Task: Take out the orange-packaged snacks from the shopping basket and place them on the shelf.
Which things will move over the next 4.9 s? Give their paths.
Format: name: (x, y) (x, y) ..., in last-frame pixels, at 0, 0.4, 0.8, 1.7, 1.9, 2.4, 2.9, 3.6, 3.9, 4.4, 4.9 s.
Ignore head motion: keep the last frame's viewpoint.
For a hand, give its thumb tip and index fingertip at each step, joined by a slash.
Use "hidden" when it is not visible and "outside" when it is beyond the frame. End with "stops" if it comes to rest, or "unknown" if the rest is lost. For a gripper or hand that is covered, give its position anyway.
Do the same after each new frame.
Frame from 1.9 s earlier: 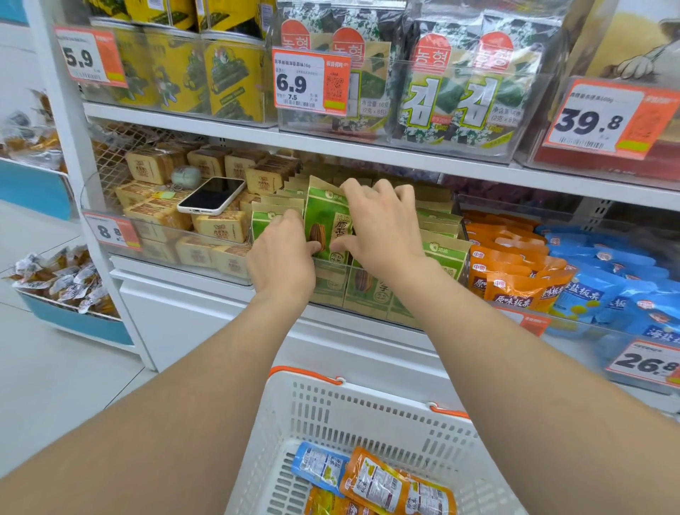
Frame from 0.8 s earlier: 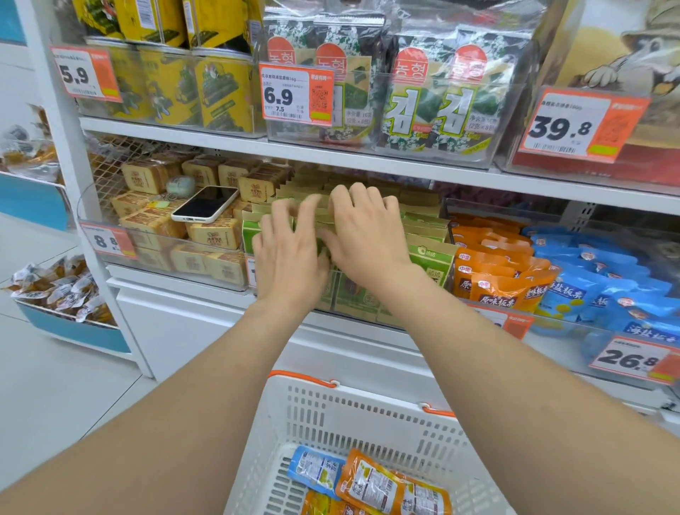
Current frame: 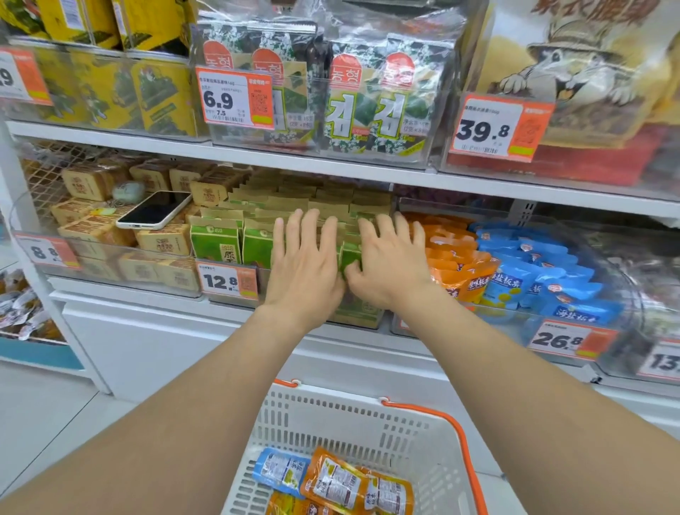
orange snack pouch: (334, 483) (334, 483) (334, 483) (330, 481) (336, 490) (380, 389) (478, 255) (483, 302) (476, 299) (464, 298) (468, 295)
left hand: (336, 276)/(326, 227) (370, 381)/(363, 354) (362, 440)/(352, 421) (347, 406)/(346, 405) (337, 399)/(351, 401) (364, 398)/(355, 390) (430, 273)/(426, 278) (464, 277)/(447, 267) (436, 272)/(448, 267) (450, 277)/(445, 261) (455, 282)/(442, 256)
right hand: (356, 265)/(366, 229) (404, 359)/(415, 361) (402, 482)/(412, 475) (352, 507)/(325, 480) (364, 502)/(340, 461) (385, 371)/(384, 385) (484, 240)/(488, 217) (501, 284)/(484, 276) (479, 292)/(474, 261) (461, 261)/(470, 253) (479, 297)/(488, 253)

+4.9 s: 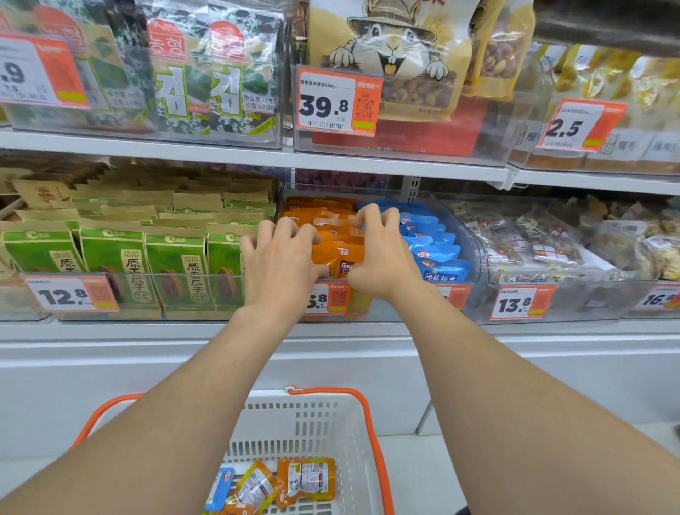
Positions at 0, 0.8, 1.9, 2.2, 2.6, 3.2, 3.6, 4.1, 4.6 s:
orange snack pouch: (346, 272) (351, 293) (356, 279) (356, 279) (356, 279) (356, 279) (356, 279) (356, 279) hidden
orange snack pouch: (306, 479) (306, 479) (285, 483) (286, 492) (285, 440) (303, 321) (325, 256) (369, 221) (360, 255)
left hand: (329, 261)/(314, 236) (313, 313)/(297, 322) (259, 400)/(253, 405) (257, 398)/(251, 405) (241, 386)/(266, 386) (303, 324)/(307, 312) (321, 246)/(290, 225) (323, 227)/(331, 206) (316, 265)/(321, 240)
right hand: (354, 273)/(356, 229) (354, 260)/(347, 245) (299, 503)/(288, 494) (310, 514)/(282, 474) (284, 447)/(290, 425) (309, 328)/(305, 299) (339, 251)/(321, 222) (380, 223)/(370, 177) (362, 244)/(361, 216)

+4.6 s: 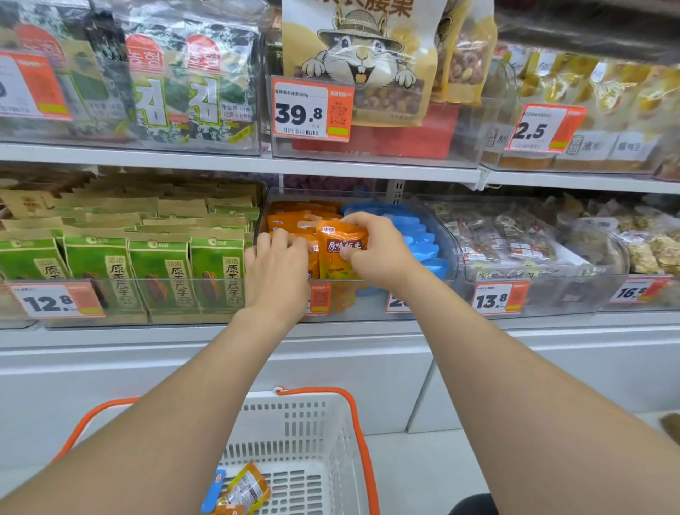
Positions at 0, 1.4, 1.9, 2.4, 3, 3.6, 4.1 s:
orange snack pouch: (340, 256) (344, 263) (336, 267) (331, 269) (334, 275) (347, 280) (347, 280)
left hand: (298, 267)/(302, 242) (307, 265)/(300, 251) (313, 267)/(306, 255) (321, 263)/(312, 243) (315, 270)/(320, 239) (297, 307)/(289, 310) (202, 430)/(197, 423)
right hand: (341, 246)/(340, 218) (349, 261)/(338, 234) (351, 264)/(345, 265) (336, 259)/(340, 256) (357, 272)/(340, 257) (338, 279)/(330, 265) (241, 442)/(236, 436)

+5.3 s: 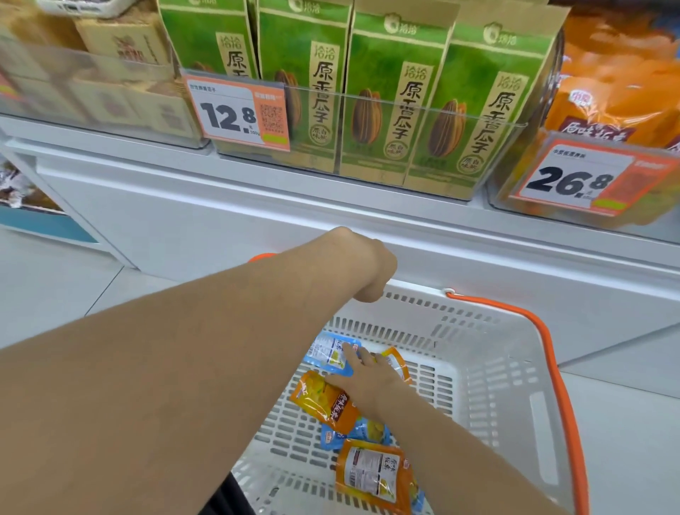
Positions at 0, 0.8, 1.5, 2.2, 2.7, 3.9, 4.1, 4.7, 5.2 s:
blue snack pouch: (330, 353) (339, 331) (587, 191) outside outside outside stops
blue snack pouch: (356, 433) (356, 433) (356, 433) (356, 433) (356, 433) (356, 433) (356, 433) (356, 433) (388, 419)
orange snack pouch: (393, 366) (376, 371) stops
left hand: (371, 275)/(362, 283) (337, 287)/(360, 285) (637, 211)/(602, 191) outside outside (469, 333)/(455, 316) (405, 341)/(393, 323) unknown
right hand: (367, 396)/(329, 373) (371, 325)/(356, 299) (678, 107)/outside outside outside (591, 284)/(591, 293) (455, 360)/(466, 361) unknown

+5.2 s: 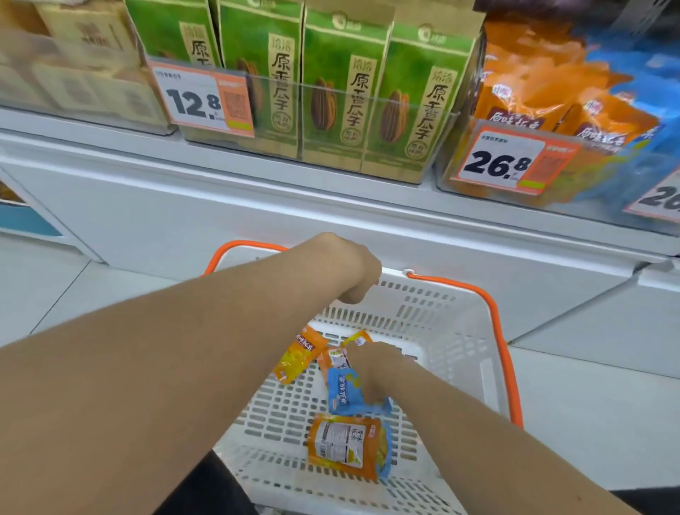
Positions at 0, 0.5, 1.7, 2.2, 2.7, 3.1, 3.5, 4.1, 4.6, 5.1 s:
blue snack pouch: (356, 392) (441, 282) outside outside (646, 146) (644, 150) (644, 168) stops
blue snack pouch: (385, 449) (385, 449) (385, 449) (385, 449) (385, 449) (385, 449) (385, 449) (385, 449) (385, 449) (355, 458)
left hand: (346, 278)/(354, 287) (411, 279)/(384, 269) (589, 153)/(622, 109) (590, 110)/(602, 108) (567, 117)/(606, 93) (579, 115)/(623, 91) (640, 105)/(637, 94) (420, 326)/(402, 295) (410, 335)/(396, 318) (427, 328)/(397, 311)
right hand: (375, 390)/(359, 357) (432, 312)/(436, 280) outside outside (667, 139)/(624, 101) (667, 133)/(643, 96) outside (448, 355)/(439, 355) (387, 455)/(380, 434) (367, 452)/(354, 423)

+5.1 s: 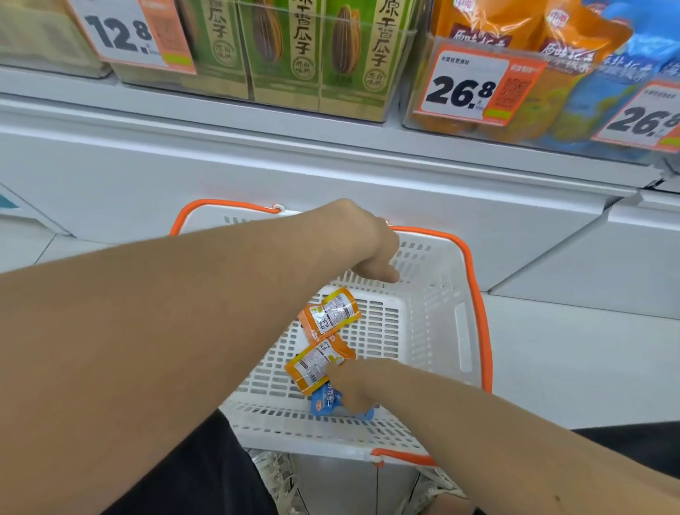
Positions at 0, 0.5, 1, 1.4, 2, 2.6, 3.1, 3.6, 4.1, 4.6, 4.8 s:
blue snack pouch: (335, 402) (339, 391) (351, 400) (372, 360) outside outside outside (611, 64) (656, 62) stops
left hand: (397, 274)/(369, 260) (398, 271)/(369, 258) (392, 260)/(369, 250) (353, 229)/(379, 235) outside/(551, 48) outside (567, 19)/(578, 0) (560, 1)/(573, 8) (602, 16)/(583, 18) (357, 231)/(355, 240) (337, 300)/(330, 299)
right hand: (349, 398)/(337, 373) (357, 405)/(349, 360) (364, 412)/(340, 348) (392, 375)/(378, 345) (619, 35)/(618, 21) outside outside (626, 34)/outside (655, 56)/(637, 70) (437, 249)/(444, 253) (390, 296)/(375, 285)

